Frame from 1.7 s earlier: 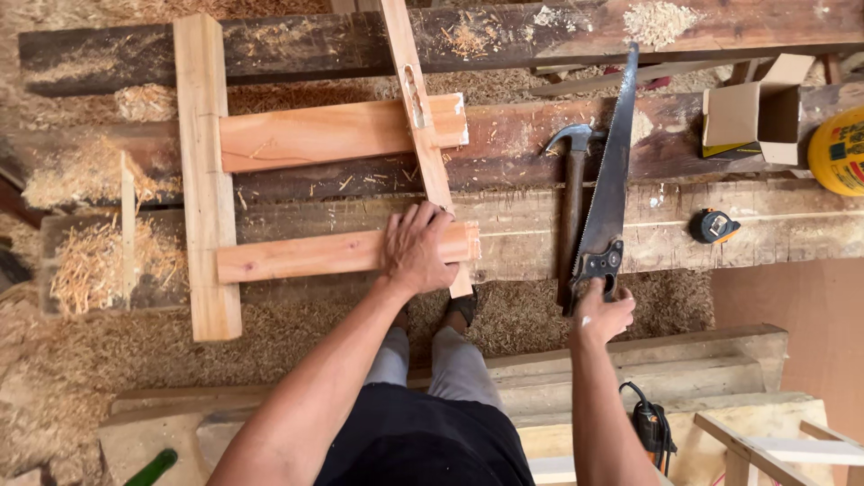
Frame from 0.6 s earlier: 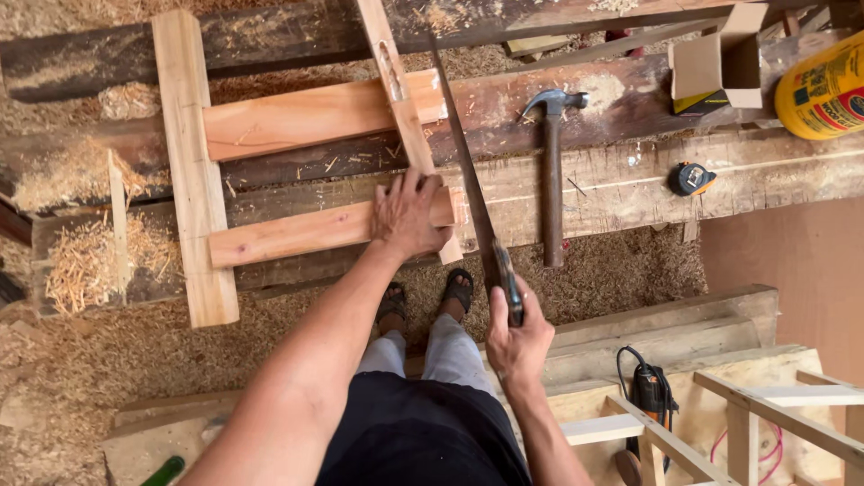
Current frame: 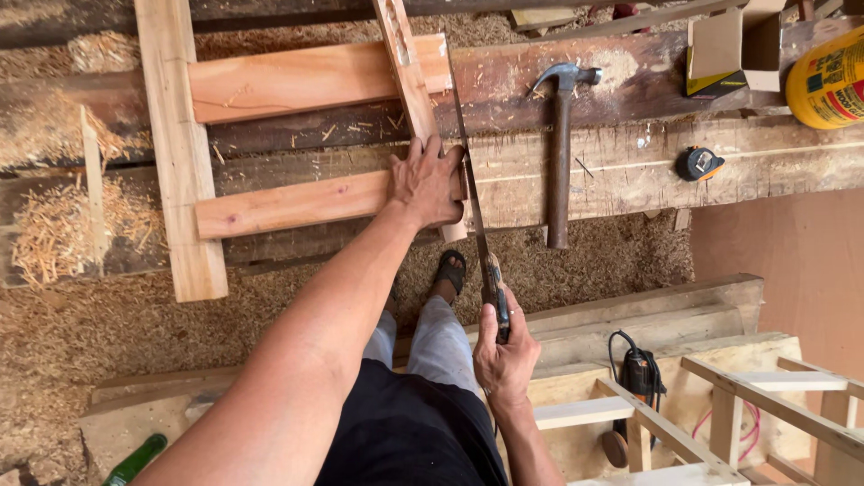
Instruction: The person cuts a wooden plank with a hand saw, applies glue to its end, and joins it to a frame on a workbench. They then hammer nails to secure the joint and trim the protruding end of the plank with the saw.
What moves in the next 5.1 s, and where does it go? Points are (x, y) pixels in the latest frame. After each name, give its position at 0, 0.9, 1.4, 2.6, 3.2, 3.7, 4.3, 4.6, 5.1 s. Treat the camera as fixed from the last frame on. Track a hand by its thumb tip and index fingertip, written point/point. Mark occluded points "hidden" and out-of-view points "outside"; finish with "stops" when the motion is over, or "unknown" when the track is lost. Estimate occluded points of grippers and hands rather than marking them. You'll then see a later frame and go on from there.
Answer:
hand saw: (478, 216) (473, 199) (472, 206) (469, 192) (473, 239) (466, 196) (460, 154) (464, 183) (459, 144)
left hand: (454, 215)/(450, 155) (451, 215)/(452, 153) (445, 215)/(452, 158) (446, 216)/(454, 156) (440, 217)/(448, 161) (443, 220)/(447, 157) (433, 208)/(450, 153) (440, 212)/(445, 153) (439, 219)/(445, 154)
right hand: (489, 305)/(503, 284) (482, 297)/(496, 275) (486, 302)/(498, 281) (486, 294)/(493, 274) (488, 341)/(496, 314) (479, 296)/(482, 283) (476, 263)/(473, 257) (477, 293)/(488, 273) (473, 249)/(472, 254)

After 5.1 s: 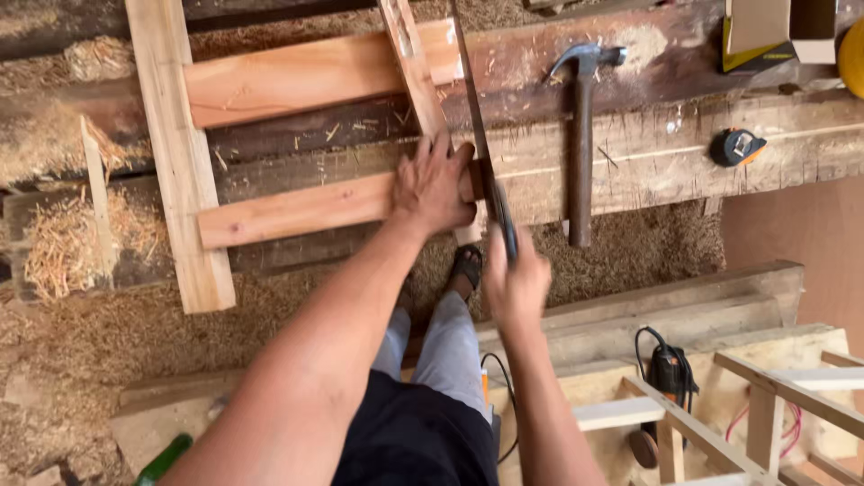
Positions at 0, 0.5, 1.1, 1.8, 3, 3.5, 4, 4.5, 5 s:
hand saw: (481, 135) (483, 151) (496, 247) (480, 143) (504, 284) (502, 282) (499, 262) (490, 230) (488, 207)
right hand: (498, 246)/(497, 251) (500, 274)/(509, 254) (516, 347)/(519, 320) (499, 252)/(495, 249) (521, 389)/(525, 359) (517, 381)/(527, 355) (523, 370)/(526, 341) (506, 340)/(510, 314) (503, 314)/(512, 292)

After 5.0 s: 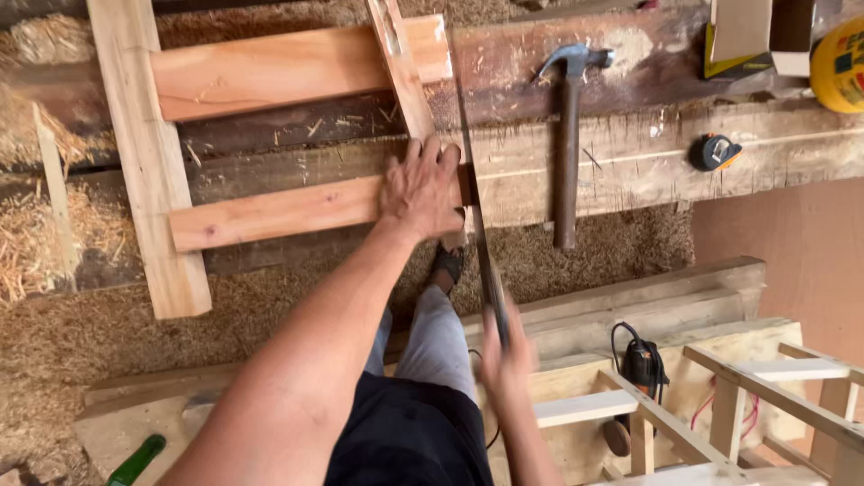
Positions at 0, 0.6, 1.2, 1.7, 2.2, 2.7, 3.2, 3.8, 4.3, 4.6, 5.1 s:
hand saw: (477, 209) (462, 161) (478, 232) (541, 185) (567, 99) (613, 6) (567, 35) (523, 38) (520, 36) (551, 36) (629, 55)
left hand: (450, 227)/(448, 155) (450, 224)/(443, 149) (452, 225)/(446, 149) (447, 231)/(446, 158) (449, 217)/(451, 151) (467, 182)/(438, 166) (458, 151)/(459, 150) (444, 171)/(440, 169) (434, 126)/(438, 127) (469, 122)/(477, 113) (490, 140)/(502, 107)
right hand: (490, 316)/(499, 294) (478, 269)/(488, 249) (493, 334)/(497, 306) (544, 299)/(545, 278) (584, 190)/(568, 200) (620, 94)/(614, 88) (593, 124)/(587, 114) (527, 130)/(541, 111) (531, 134)/(547, 110) (570, 122)/(587, 97) (636, 124)/(643, 119)

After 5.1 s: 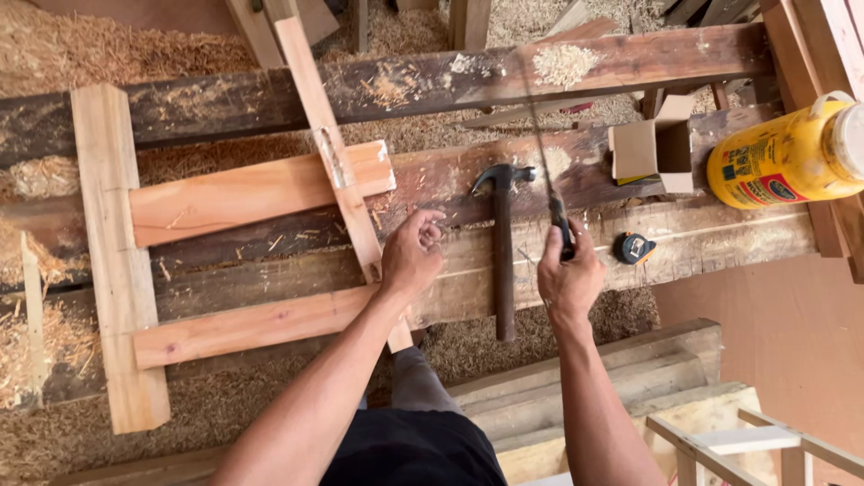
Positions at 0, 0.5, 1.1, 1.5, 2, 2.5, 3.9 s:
narrow plank with mortise slots: (344, 186) (344, 186) (344, 186) (348, 183) (390, 181) (403, 179) (421, 168)
left hand: (433, 248)/(442, 220) (467, 247)/(467, 221) (365, 320)/(369, 259) (366, 327)/(376, 264) (355, 330)/(371, 284) (352, 329)/(367, 285) (362, 325)/(374, 262)
right hand: (558, 232)/(566, 225) (530, 269)/(548, 246) (415, 308)/(408, 254) (383, 340)/(412, 306) (441, 321)/(450, 308) (422, 319)/(445, 292) (458, 308)/(473, 291)

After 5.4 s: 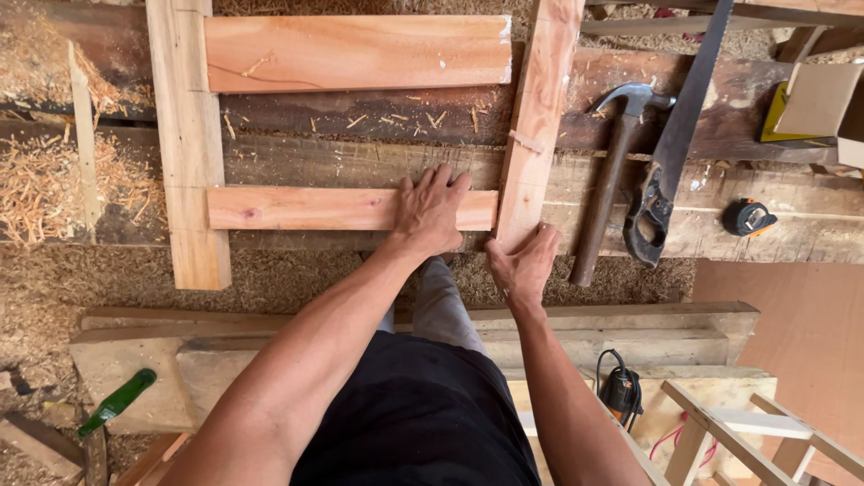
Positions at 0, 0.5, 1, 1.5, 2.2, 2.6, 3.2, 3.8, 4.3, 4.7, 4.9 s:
narrow plank with mortise slots: (540, 108) (537, 111) (536, 107) (537, 93) (537, 93) (537, 93) (536, 86) (517, 97) stops
claw hammer: (609, 175) (609, 175) (609, 175) (609, 175) (609, 175) (609, 175) (609, 175) (609, 175) (609, 175) (608, 170) (626, 187)
small wood offcut: (527, 142) (527, 142) (527, 142) (528, 148) (611, 103) outside stops
left hand: (443, 231)/(463, 179) (447, 232)/(465, 186) (448, 233)/(468, 193) (447, 235)/(463, 187) (489, 179)/(474, 166) (480, 127)/(476, 86) (461, 119)/(471, 41) (480, 94)/(472, 48) (489, 162)/(488, 126) (486, 213)/(455, 146) (478, 254)/(460, 165)
right hand: (495, 243)/(537, 231) (493, 253)/(537, 241) (495, 251)/(535, 238) (518, 160)/(527, 148) (620, 106)/(616, 109) (580, 111)/(576, 110) (498, 155)/(549, 132) (563, 140)/(552, 167) (601, 179)/(603, 179) (572, 192)/(617, 159) (593, 186)/(611, 186)

